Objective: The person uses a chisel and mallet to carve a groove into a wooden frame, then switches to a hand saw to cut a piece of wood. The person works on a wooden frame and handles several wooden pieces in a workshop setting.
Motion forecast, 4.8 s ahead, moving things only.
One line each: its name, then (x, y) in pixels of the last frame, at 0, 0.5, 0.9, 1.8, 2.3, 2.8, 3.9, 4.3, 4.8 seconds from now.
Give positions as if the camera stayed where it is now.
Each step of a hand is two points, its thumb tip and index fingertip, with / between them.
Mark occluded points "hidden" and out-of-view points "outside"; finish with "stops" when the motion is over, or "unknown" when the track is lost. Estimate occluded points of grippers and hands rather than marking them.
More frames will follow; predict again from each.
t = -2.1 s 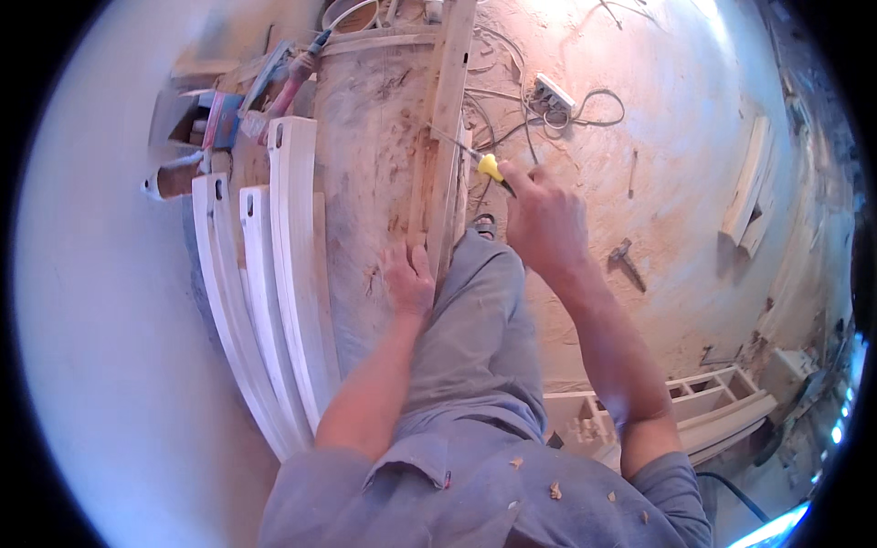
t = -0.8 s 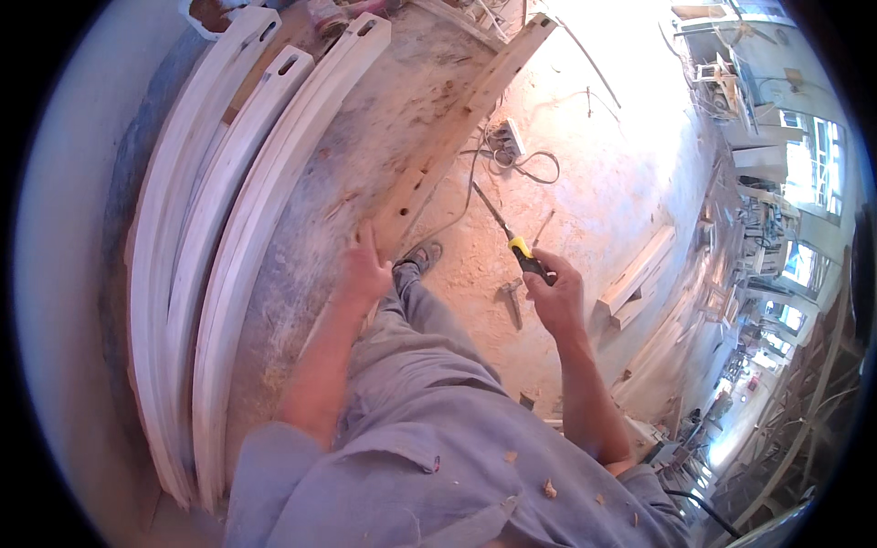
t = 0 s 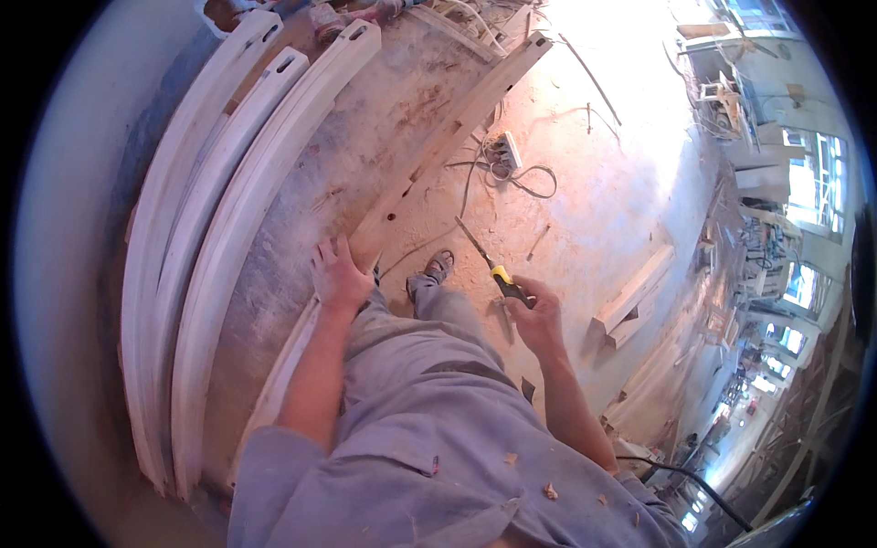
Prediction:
chisel with yellow and black handle: (499, 273) (523, 203) (486, 139) (490, 127) (497, 121) (493, 119) (503, 124) (475, 147) (486, 134)
long wooden beam with mortise holes: (386, 215) (376, 218) (378, 231) (376, 252) (381, 246) (383, 248) (383, 241) (379, 242) (384, 236)
left hand: (365, 268)/(346, 239) (353, 270)/(334, 250) (351, 276)/(333, 255) (333, 291)/(325, 303) (333, 291)/(326, 309) (328, 287)/(326, 320) stops
right hand: (512, 299)/(516, 277) (547, 222)/(539, 203) (521, 136)/(505, 127) (518, 112)/(497, 115) (513, 99)/(509, 111) (512, 100)/(496, 107) (526, 108)/(506, 115) (517, 121)/(498, 127) (509, 114)/(490, 122)

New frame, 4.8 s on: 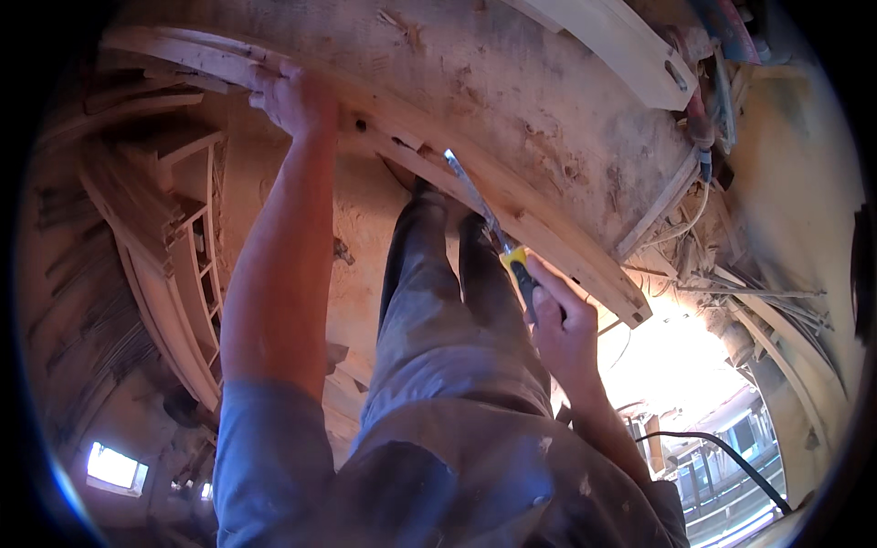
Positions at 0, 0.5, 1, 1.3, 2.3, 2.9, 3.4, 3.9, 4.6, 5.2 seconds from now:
chisel with yellow and black handle: (513, 256) (501, 244) (528, 276) (520, 264) (526, 265) (494, 232) (526, 258) (525, 252) (494, 237) (547, 278)
right hand: (544, 292)/(531, 263) (541, 289)/(531, 260) (552, 307)/(543, 278) (546, 300)/(536, 271) (553, 301)/(544, 273) (536, 261)/(523, 228) (549, 282)/(538, 249) (551, 277)/(537, 244) (529, 278)/(521, 238) (573, 311)/(564, 279)

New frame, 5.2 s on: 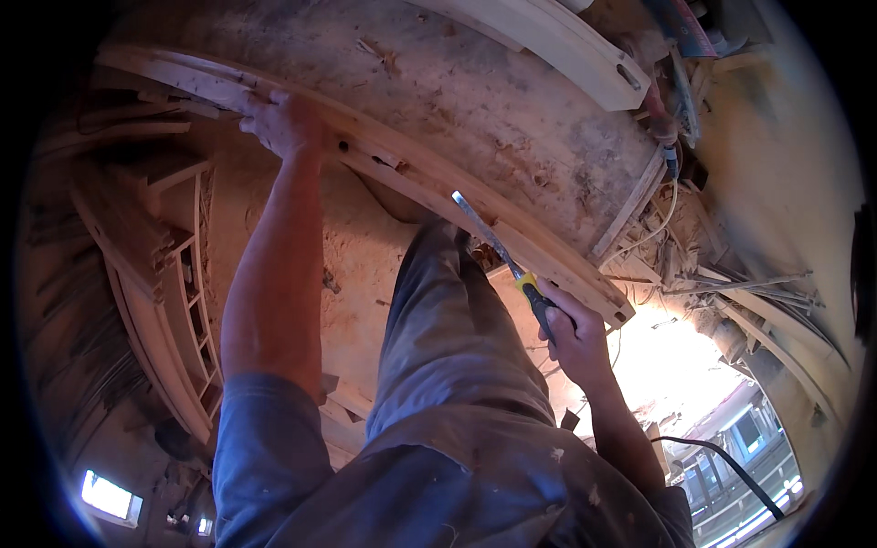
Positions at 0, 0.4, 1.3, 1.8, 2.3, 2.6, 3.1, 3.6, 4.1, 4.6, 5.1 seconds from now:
chisel with yellow and black handle: (525, 281) (498, 256) (522, 281) (517, 276) (509, 276) (498, 266) (501, 275) (523, 285) (501, 285) (482, 263) (491, 283)
right hand: (553, 310)/(542, 281) (541, 302)/(529, 271) (550, 316)/(539, 287) (544, 314)/(534, 286) (535, 311)/(522, 284) (533, 303)/(522, 274) (529, 308)/(519, 278) (543, 318)/(533, 289) (525, 320)/(518, 291) (512, 307)/(502, 275) (518, 317)/(508, 285)

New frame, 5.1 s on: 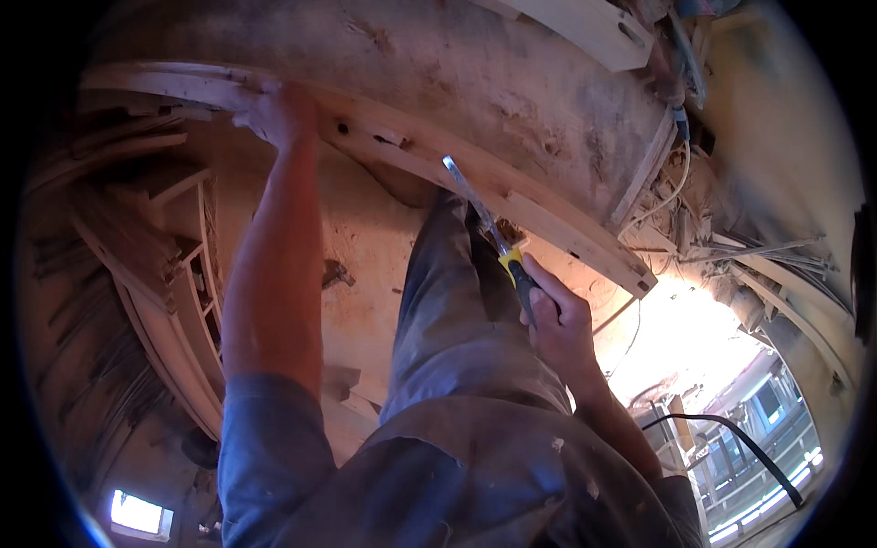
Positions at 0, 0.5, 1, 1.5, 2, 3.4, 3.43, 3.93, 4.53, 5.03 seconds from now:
chisel with yellow and black handle: (510, 258) (509, 257) (523, 265) (490, 220) (474, 231) (422, 259) (423, 260) (404, 247) (406, 362) (392, 298)
long wooden beam with mortise holes: (344, 123) (343, 120) (342, 124) (339, 126) (337, 126) (346, 130) (347, 129) (357, 124) (353, 115) (416, 142)
left hand: (278, 79)/(245, 81) (272, 83)/(243, 89) (267, 83)/(232, 94) (269, 87)/(235, 84) (263, 87)/(232, 93) (284, 90)/(261, 91) (289, 90)/(265, 90) (305, 81)/(266, 81) (358, 125)/(369, 65) (404, 129)/(432, 140)
right hand: (541, 291)/(528, 259) (533, 288)/(521, 257) (547, 291)/(534, 260) (526, 242)/(505, 224) (487, 270)/(489, 230) (418, 309)/(440, 257) (416, 312)/(438, 258) (389, 298)/(422, 253) (388, 372)/(401, 359) (364, 309)/(385, 300)

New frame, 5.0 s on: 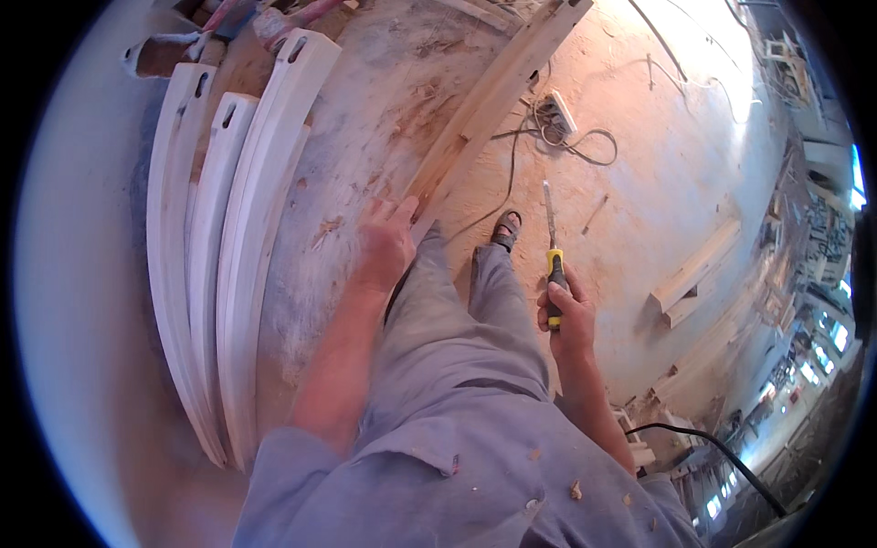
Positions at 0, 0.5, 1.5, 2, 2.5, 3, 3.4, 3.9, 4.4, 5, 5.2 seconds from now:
chisel with yellow and black handle: (555, 256) (532, 263) (463, 284) (449, 260) (450, 242) (439, 286) (442, 260) (443, 250) (488, 324) (355, 206) (355, 206)
long wooden beam with mortise holes: (414, 212) (409, 211) (375, 254) (375, 254) (375, 254) (375, 254) (375, 254) (375, 254) (375, 254) (414, 212) (405, 205)
left hand: (403, 220)/(414, 199) (421, 192)/(414, 177) (480, 332)/(510, 309) (505, 313)/(529, 270) (525, 264)/(511, 249) (508, 337)/(517, 329) (521, 311)/(516, 292) (517, 283)/(507, 266) (505, 319)/(508, 313) (398, 230)/(406, 208) (385, 234)/(387, 223)

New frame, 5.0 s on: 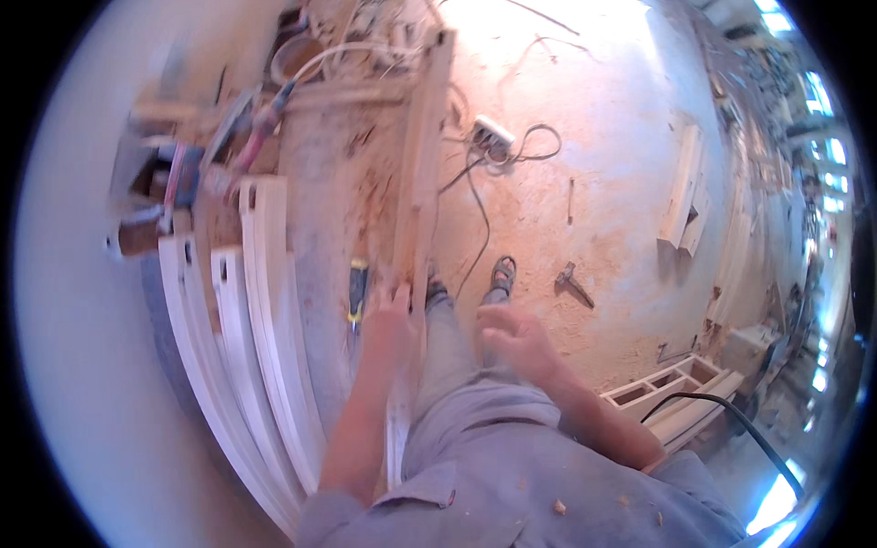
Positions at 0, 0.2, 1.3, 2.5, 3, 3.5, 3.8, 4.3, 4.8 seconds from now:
long wooden beam with mortise holes: (407, 285) (398, 283) (394, 268) (408, 243) (400, 249) (399, 264) (418, 270) hidden hidden
left hand: (403, 306)/(400, 285) (394, 314)/(392, 304) (391, 290)/(375, 270) (479, 224)/(441, 218) (390, 203)/(394, 218) (405, 212)/(380, 225) (394, 230)/(395, 237) (425, 254)/(434, 268) (422, 241)/(434, 255)
right hand: (486, 333)/(482, 312) (487, 332)/(481, 315) (618, 288)/(612, 269) (633, 119)/(622, 115) (610, 59)/(604, 61) (596, 66)/(586, 68) (526, 40)/(519, 43) (467, 29)/(458, 31) (458, 42)/(449, 39)

